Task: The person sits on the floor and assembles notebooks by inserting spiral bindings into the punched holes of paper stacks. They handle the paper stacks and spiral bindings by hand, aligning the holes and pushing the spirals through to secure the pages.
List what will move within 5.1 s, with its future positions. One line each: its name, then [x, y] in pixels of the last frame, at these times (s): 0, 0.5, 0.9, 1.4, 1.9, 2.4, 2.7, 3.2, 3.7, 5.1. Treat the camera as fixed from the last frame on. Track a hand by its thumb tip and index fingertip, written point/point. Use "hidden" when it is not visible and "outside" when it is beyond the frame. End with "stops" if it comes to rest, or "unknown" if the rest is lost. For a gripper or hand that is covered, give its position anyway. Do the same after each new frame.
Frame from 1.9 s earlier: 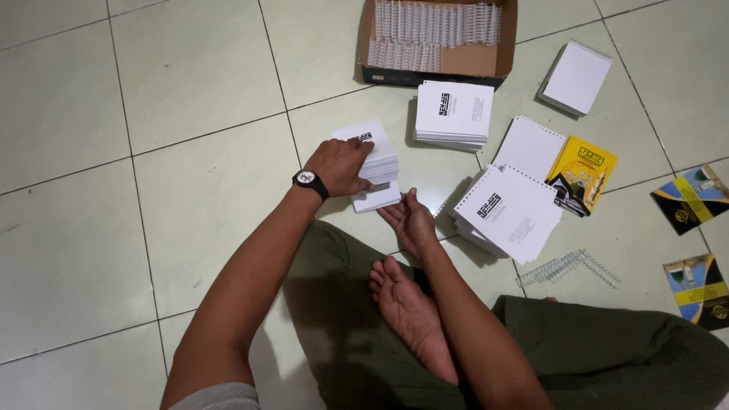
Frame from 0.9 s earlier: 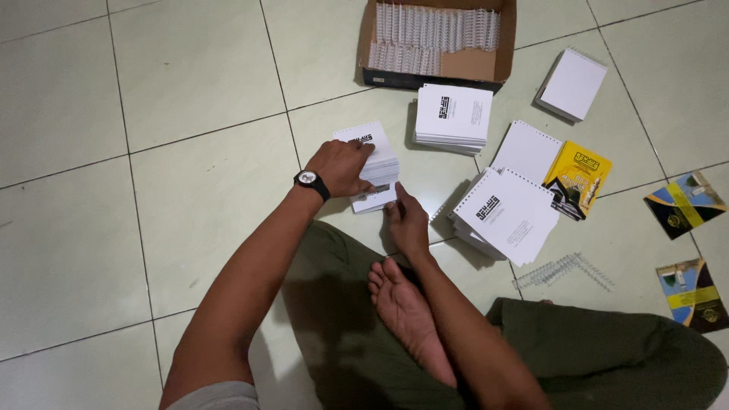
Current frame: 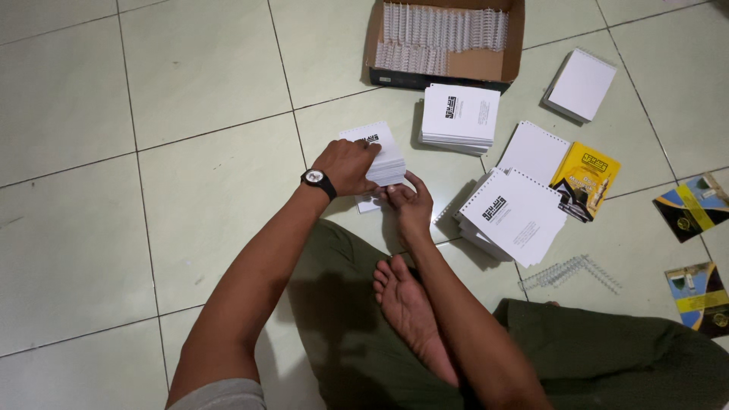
stack of white punched pages: [374, 155] [374, 155] [374, 154] [373, 155] [374, 154] [374, 153] [375, 152] [372, 152] [371, 154] [372, 138]
left hand: [376, 194]/[376, 157] [379, 198]/[376, 157] [377, 195]/[376, 156] [377, 195]/[376, 157] [378, 195]/[373, 158] [377, 195]/[374, 159] [377, 194]/[375, 157] [377, 198]/[376, 158] [382, 201]/[376, 155] [380, 174]/[374, 132]
right hand: [390, 192]/[405, 176] [393, 196]/[407, 180] [399, 198]/[409, 183] [403, 204]/[405, 190] [398, 192]/[405, 185] [396, 191]/[406, 183] [392, 191]/[394, 188] [405, 189]/[389, 189] [401, 195]/[394, 190] [384, 193]/[396, 187]

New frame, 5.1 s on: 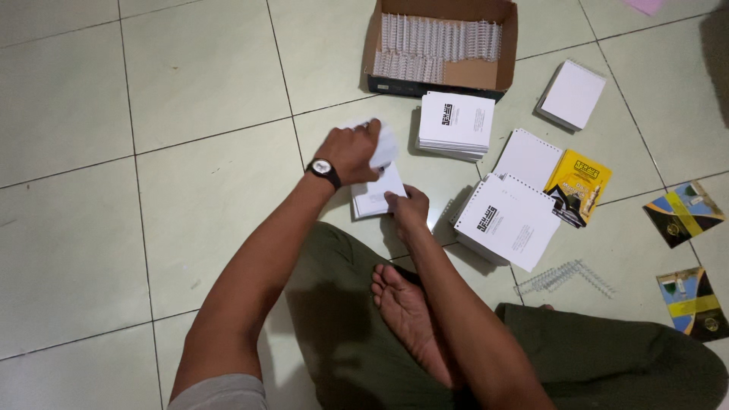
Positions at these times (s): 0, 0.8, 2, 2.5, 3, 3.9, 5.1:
stack of white punched pages: [370, 142] [328, 104] [343, 149] stops
set of white pages with black logo: [377, 189] [394, 207] [451, 254] [536, 217] [523, 217] stops
left hand: [379, 179]/[372, 137] [346, 141]/[323, 102] [360, 189]/[353, 157] [358, 189]/[353, 159] [358, 187]/[355, 161] [357, 188]/[354, 161] [355, 187]/[352, 153]
right hand: [382, 197]/[394, 191] [417, 245]/[413, 220] [483, 272]/[479, 249] [536, 249]/[548, 242] [523, 242]/[540, 243] [519, 266]/[554, 262] [416, 187]/[380, 190]

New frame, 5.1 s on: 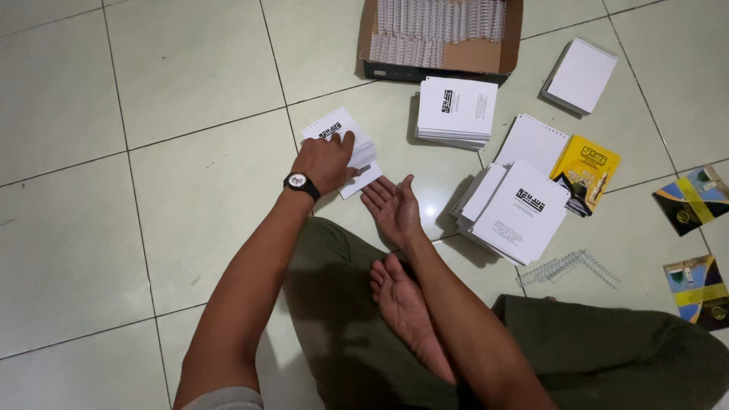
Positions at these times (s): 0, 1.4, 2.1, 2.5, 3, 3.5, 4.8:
stack of white punched pages: [339, 140] [340, 139] [340, 138] [341, 138] [341, 137] [340, 136] [301, 119]
left hand: [353, 179]/[349, 144] [355, 174]/[348, 143] [356, 174]/[347, 143] [356, 173]/[348, 142] [355, 172]/[348, 142] [357, 171]/[349, 141] [314, 134]/[274, 100]
right hand: [415, 178]/[379, 181] [394, 184]/[375, 183] [394, 184]/[375, 183] [394, 184]/[375, 183] [394, 184]/[375, 183] [394, 182]/[375, 182] [395, 219]/[398, 216]

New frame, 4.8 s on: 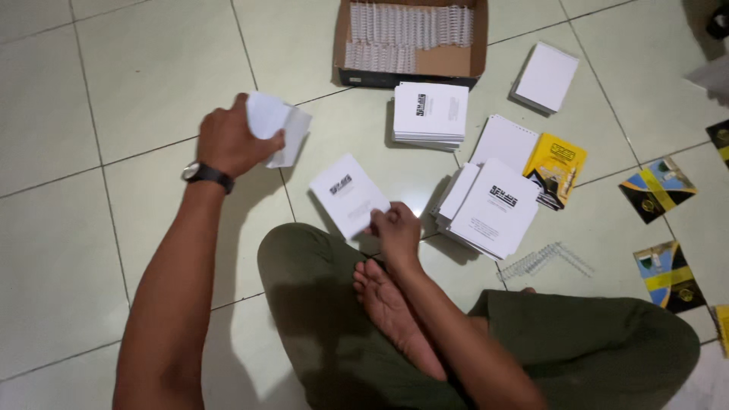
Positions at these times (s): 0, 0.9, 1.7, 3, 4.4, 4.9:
stack of white punched pages: [276, 126] [323, 154] [338, 154] stops
set of white pages with black logo: [350, 196] [496, 205] stops
left hand: [289, 141]/[248, 109] [327, 182]/[314, 146] [351, 180]/[331, 154] [349, 175]/[331, 153] stops
right hand: [375, 220]/[378, 217] [539, 222]/[543, 206] [387, 180]/[357, 188] [389, 186]/[368, 197] stops

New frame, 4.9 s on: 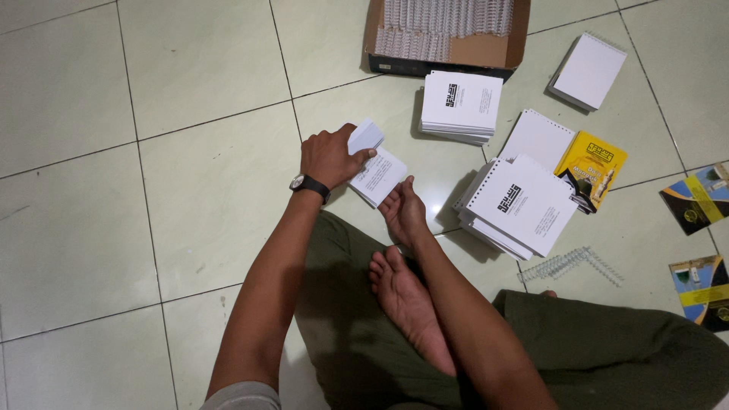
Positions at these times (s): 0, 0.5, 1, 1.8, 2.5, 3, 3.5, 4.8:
stack of white punched pages: [364, 140] [364, 140] [364, 139] [364, 138] [364, 138] [342, 144] [339, 136] [350, 139]
set of white pages with black logo: hidden hidden hidden hidden hidden [379, 171] [446, 200] [531, 209]
left hand: [374, 156]/[359, 141] [373, 156]/[360, 140] [373, 156]/[358, 139] [375, 155]/[358, 139] [374, 154]/[358, 139] [362, 179]/[355, 156] [350, 167]/[337, 142] [360, 168]/[348, 144]
right hand: [412, 178]/[386, 184] [412, 177]/[386, 184] [412, 178]/[386, 184] [410, 178]/[387, 184] [409, 179]/[388, 185] [379, 182]/[381, 180] [464, 237]/[469, 226] [399, 174]/[373, 184]

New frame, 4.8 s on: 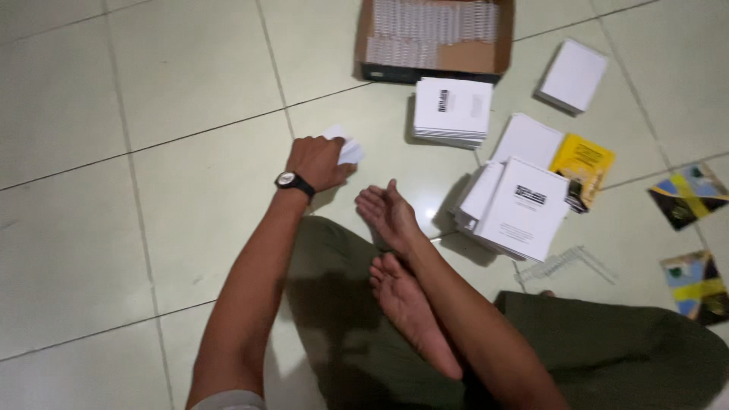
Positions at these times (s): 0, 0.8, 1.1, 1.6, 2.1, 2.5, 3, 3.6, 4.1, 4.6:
stack of white punched pages: [343, 146] [348, 164] stops
left hand: [354, 175]/[341, 151] [357, 178]/[347, 157] [354, 173]/[343, 153] [356, 173]/[346, 158] [359, 173]/[346, 159] stops

